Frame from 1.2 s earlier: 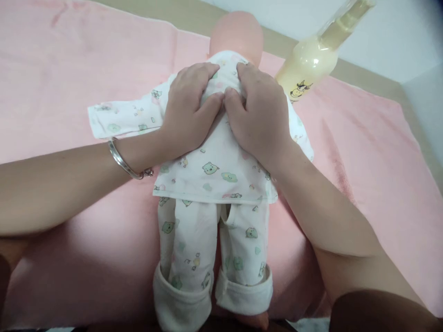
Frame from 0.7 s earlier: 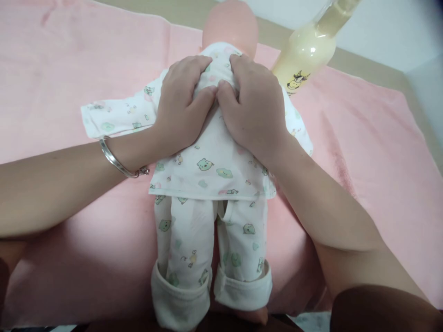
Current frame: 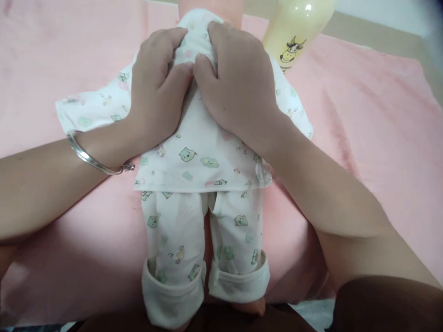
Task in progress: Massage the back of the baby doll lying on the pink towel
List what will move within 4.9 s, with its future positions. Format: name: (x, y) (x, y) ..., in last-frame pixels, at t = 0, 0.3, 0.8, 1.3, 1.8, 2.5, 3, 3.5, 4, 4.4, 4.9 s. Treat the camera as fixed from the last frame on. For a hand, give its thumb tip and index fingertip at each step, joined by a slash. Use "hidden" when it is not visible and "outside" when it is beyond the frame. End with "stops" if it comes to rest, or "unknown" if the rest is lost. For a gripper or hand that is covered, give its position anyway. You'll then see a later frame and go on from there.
baby doll in white patterned pajamas: (203, 152) (202, 159) (201, 163) (200, 161) (200, 160) (200, 164) stops
left hand: (182, 77)/(193, 46) (181, 75)/(190, 40) (190, 72)/(189, 45) (185, 66)/(194, 44) (183, 65)/(195, 56) (182, 67)/(192, 55) (181, 68)/(192, 56) (181, 67)/(192, 55) (184, 70)/(193, 51) (187, 73)/(198, 53) (183, 67)/(194, 72)
right hand: (206, 59)/(202, 63) (203, 57)/(200, 55) (200, 64)/(209, 47) (200, 67)/(210, 42) (200, 68)/(219, 47) (201, 75)/(213, 43) (201, 77)/(213, 43) (201, 76)/(210, 43) (198, 73)/(202, 42) (202, 75)/(202, 42) (199, 72)/(201, 41)

